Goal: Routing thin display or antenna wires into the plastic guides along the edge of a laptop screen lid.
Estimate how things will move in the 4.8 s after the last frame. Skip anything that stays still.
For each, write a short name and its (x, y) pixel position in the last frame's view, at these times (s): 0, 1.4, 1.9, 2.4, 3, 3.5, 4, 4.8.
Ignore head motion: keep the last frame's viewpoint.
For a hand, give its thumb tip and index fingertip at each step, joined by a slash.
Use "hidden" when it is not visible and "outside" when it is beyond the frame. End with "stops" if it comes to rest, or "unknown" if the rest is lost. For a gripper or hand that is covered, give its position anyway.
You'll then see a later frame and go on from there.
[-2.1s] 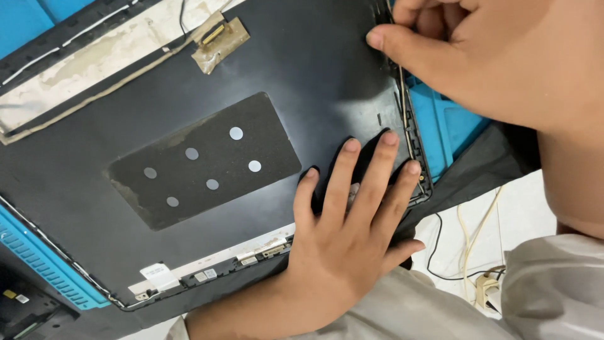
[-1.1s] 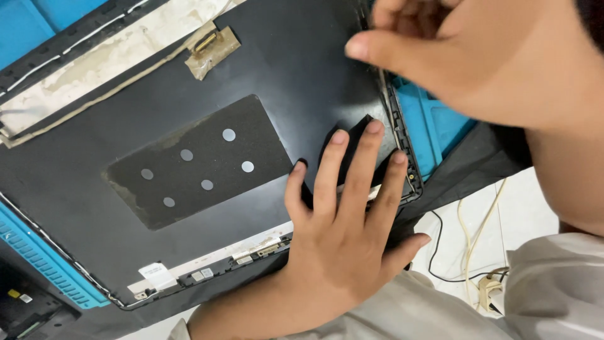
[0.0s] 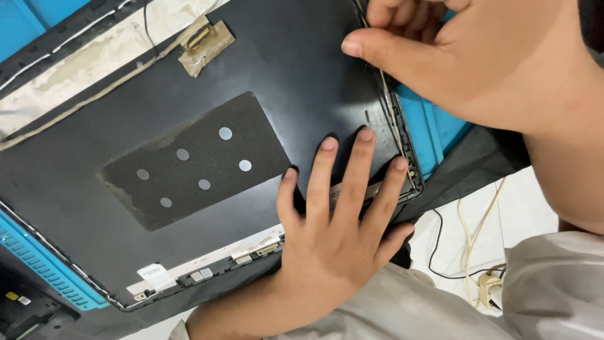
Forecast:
thin beige and black wire bundle: (382, 74) (396, 66) (396, 66) (392, 67) (396, 67) (396, 69) (394, 67) (384, 65)
left hand: (404, 220)/(401, 161) (397, 221)/(400, 166) (396, 224)/(400, 165) (402, 229)/(405, 164) (453, 265)/(406, 170) (400, 213)/(391, 170) (400, 223)/(405, 150) (394, 233)/(391, 164)
right hand: (382, 47)/(392, 36) (375, 31)/(400, 41) (373, 31)/(403, 44) (368, 31)/(402, 46) (375, 33)/(410, 52) (371, 35)/(400, 40) (370, 36)/(405, 49) (359, 34)/(399, 44)

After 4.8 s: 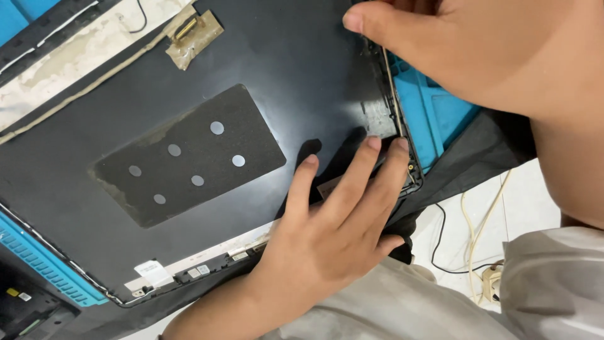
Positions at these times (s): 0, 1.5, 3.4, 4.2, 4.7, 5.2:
thin beige and black wire bundle: (385, 55) (369, 72) (367, 48) (354, 49) (360, 45) (362, 47)
left hand: (395, 231)/(392, 160) (401, 225)/(397, 143) (404, 223)/(386, 130) (384, 224)/(371, 120) (391, 211)/(365, 103) (393, 205)/(368, 100)
right hand: (358, 22)/(401, 33) (359, 51)/(365, 27) (367, 32)/(383, 18) unknown

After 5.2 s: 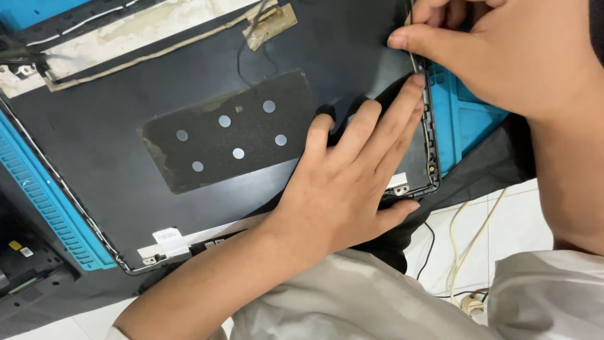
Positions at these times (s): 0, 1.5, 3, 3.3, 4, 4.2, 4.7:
thin beige and black wire bundle: (412, 57) (413, 48) (416, 47) (416, 47) (414, 37) (419, 37) (419, 31)
left hand: (411, 200)/(410, 100) (411, 202)/(418, 95) (407, 189)/(415, 91) (409, 194)/(416, 97) (408, 200)/(415, 99) (412, 199)/(420, 103) (399, 213)/(402, 111)
right hand: (409, 40)/(427, 38) (422, 31)/(434, 27) (420, 36)/(441, 24) (401, 25)/(419, 23) (400, 17)/outside (409, 13)/outside (409, 11)/outside

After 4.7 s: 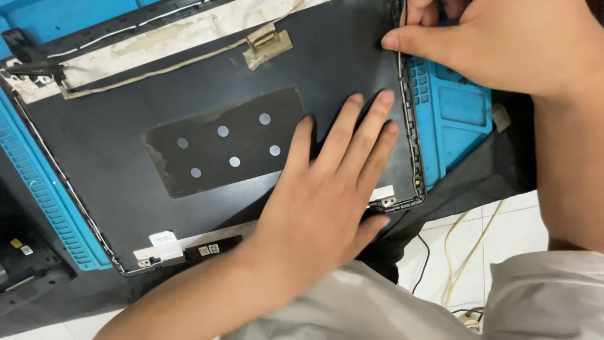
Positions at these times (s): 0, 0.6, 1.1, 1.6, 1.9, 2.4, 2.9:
thin beige and black wire bundle: (399, 59) (403, 63) (407, 52) (408, 44) (405, 40) (406, 36) (406, 28)
left hand: (385, 217)/(385, 124) (405, 206)/(402, 115) (410, 195)/(411, 105) (408, 195)/(415, 102) (405, 195)/(434, 102) (408, 197)/(424, 107) (406, 191)/(425, 102)
right hand: (390, 42)/(417, 29) (396, 43)/(416, 33) (398, 32)/(423, 20) (391, 26)/(419, 7) (393, 22)/(426, 2) (391, 12)/outside outside

